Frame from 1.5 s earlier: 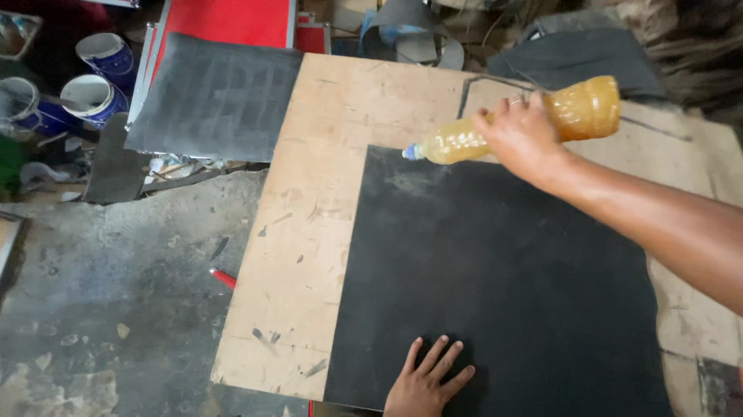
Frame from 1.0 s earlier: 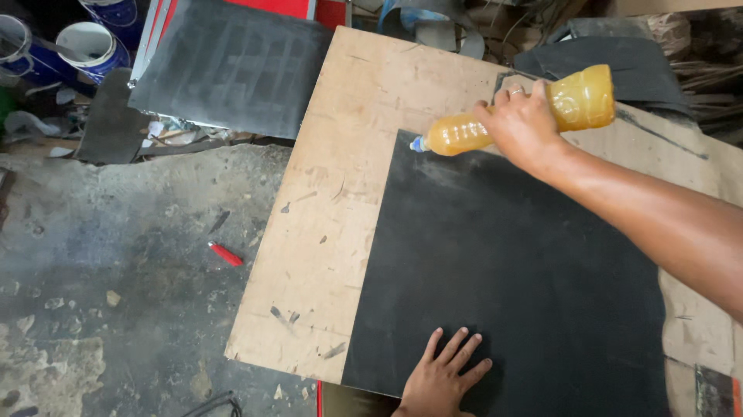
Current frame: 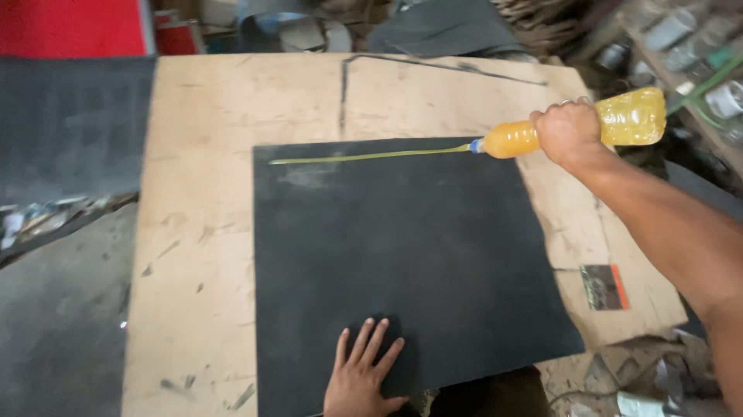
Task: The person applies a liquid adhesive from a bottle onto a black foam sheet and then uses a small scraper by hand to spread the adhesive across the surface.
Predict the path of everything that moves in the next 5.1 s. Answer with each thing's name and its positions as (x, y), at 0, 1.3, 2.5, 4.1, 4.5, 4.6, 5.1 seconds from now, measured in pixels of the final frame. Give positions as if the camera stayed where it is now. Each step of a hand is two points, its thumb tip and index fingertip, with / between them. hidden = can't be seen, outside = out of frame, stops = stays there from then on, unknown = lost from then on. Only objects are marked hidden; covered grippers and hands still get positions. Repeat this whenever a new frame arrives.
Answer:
plastic bottle of yellow adhesive: (571, 127) (443, 53) (455, 66) stops
small scraper with orange grip: (604, 287) (604, 287) (600, 283) (504, 141) (480, 150) (486, 155) (496, 149)
left hand: (406, 402)/(404, 339) (400, 357)/(396, 344) (423, 394)/(407, 343) unknown
right hand: (548, 130)/(543, 127) (423, 80)/(449, 57) (595, 289)/(615, 286) (519, 141)/(507, 141) (494, 153)/(483, 150) (495, 149)/(487, 150) (522, 150)/(496, 146)

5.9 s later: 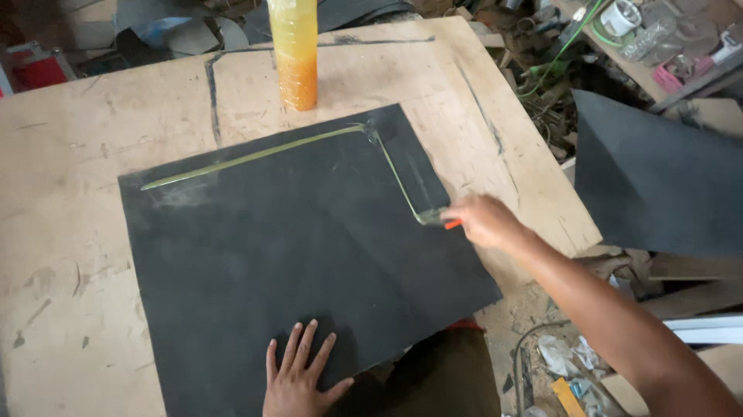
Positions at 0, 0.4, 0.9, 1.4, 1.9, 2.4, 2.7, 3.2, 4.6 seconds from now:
small scraper with orange grip: (439, 217) (394, 160) (410, 137) (430, 139) (391, 156) (403, 146) (439, 208) (456, 242) (450, 152)
left hand: (353, 377)/(334, 332) (350, 379)/(330, 332) (354, 382)/(327, 336) (337, 366)/(328, 338) (352, 382)/(327, 337) stops
right hand: (468, 219)/(442, 219) (409, 151)/(397, 161) (418, 136)/(416, 138) (452, 133)/(434, 138) (408, 147)/(392, 157) (429, 142)/(401, 145) (459, 206)/(440, 206) (479, 239)/(455, 242) (465, 161)/(447, 148)

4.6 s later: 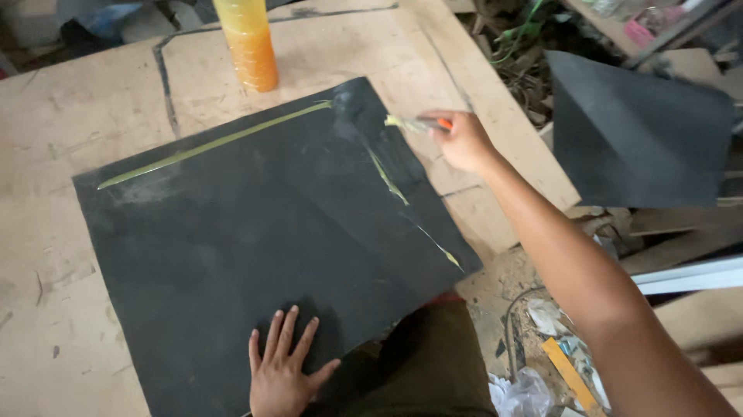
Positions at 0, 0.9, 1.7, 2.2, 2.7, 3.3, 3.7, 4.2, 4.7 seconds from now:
small scraper with orange grip: (420, 123) (355, 119) (380, 127) (392, 137) (433, 195) (386, 130) (394, 137) (380, 167) (446, 265)
right hand: (437, 131)/(418, 119) (381, 113)/(358, 121) (408, 125)/(381, 126) (410, 136)/(395, 140) (463, 190)/(431, 189) (407, 126)/(387, 129) (421, 124)/(397, 138) (398, 160)/(375, 167) (475, 262)/(446, 262)

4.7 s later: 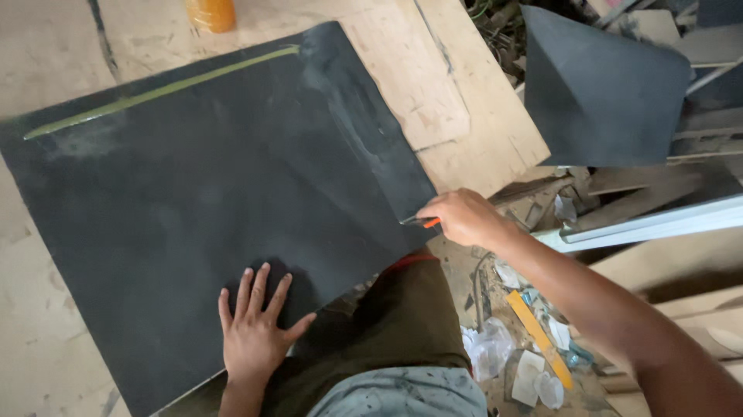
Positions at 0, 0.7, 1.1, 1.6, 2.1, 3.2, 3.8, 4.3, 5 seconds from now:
small scraper with orange grip: (419, 220) (408, 114) (304, 47) (250, 49) (302, 40) (138, 56) (234, 197) (307, 331) (236, 110)
left hand: (312, 314)/(289, 278) (314, 318)/(291, 280) (323, 325)/(295, 282) (313, 302)/(301, 283) (313, 299)/(302, 280) (310, 303)/(298, 277) (318, 319)/(273, 279) (284, 349)/(241, 309) (275, 348)/(249, 315)
right hand: (448, 216)/(419, 217) (412, 126)/(405, 108) (328, 56)/(305, 39) (240, 52)/(259, 53) (308, 46)/(300, 19) (153, 72)/(166, 73) (251, 186)/(232, 194) (328, 323)/(309, 326) (271, 107)/(242, 100)

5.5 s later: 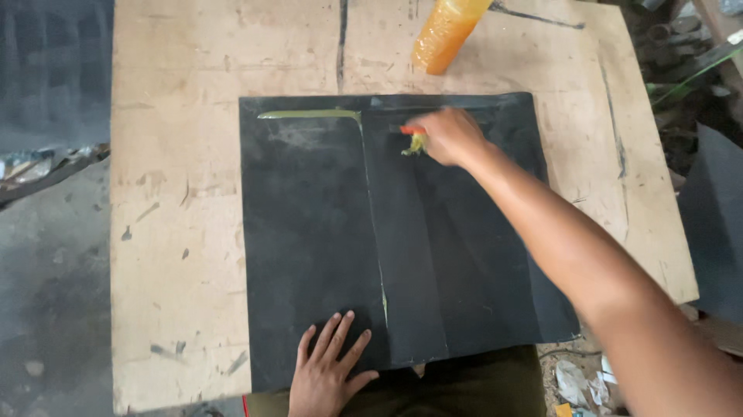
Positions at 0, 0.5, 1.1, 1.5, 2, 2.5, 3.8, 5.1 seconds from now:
small scraper with orange grip: (413, 136) (451, 340) (486, 140) (465, 136) (484, 112) (459, 131) (467, 321) (482, 143)
right hand: (427, 135)/(410, 133) (482, 340)/(442, 333) (500, 156)/(490, 138) (472, 146)/(480, 145) (493, 127)/(496, 129) (472, 142)/(466, 131) (494, 319)/(467, 319) (503, 148)/(479, 138)

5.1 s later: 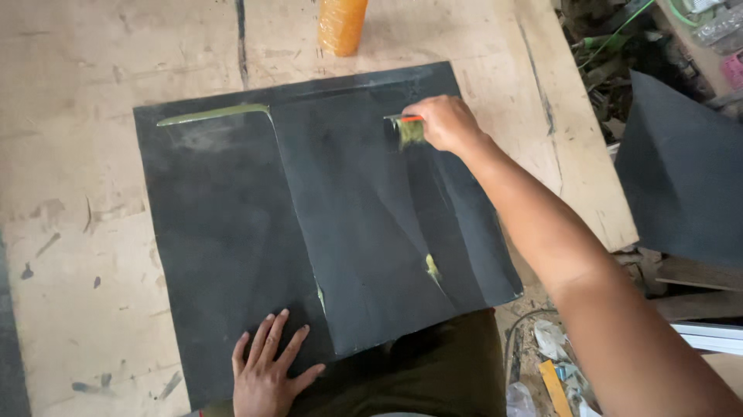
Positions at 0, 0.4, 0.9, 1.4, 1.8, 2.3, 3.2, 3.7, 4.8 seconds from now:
small scraper with orange grip: (404, 120) (435, 201) (478, 324) (438, 276) (448, 256) (430, 285) (258, 80) (271, 85) (134, 107)
left hand: (321, 360)/(306, 327) (323, 360)/(307, 328) (324, 357)/(309, 329) (322, 359)/(308, 328) (323, 356)/(309, 328) (326, 359)/(309, 327) (328, 364)/(312, 327) (305, 342)/(312, 332) (311, 341)/(313, 334)
right hand: (425, 122)/(401, 115) (456, 198)/(434, 197) (509, 327)/(478, 318) (455, 279)/(436, 283) (464, 278)/(459, 270) (462, 286)/(428, 282) (285, 93)/(255, 71) (275, 103)/(273, 67) (139, 105)/(144, 114)

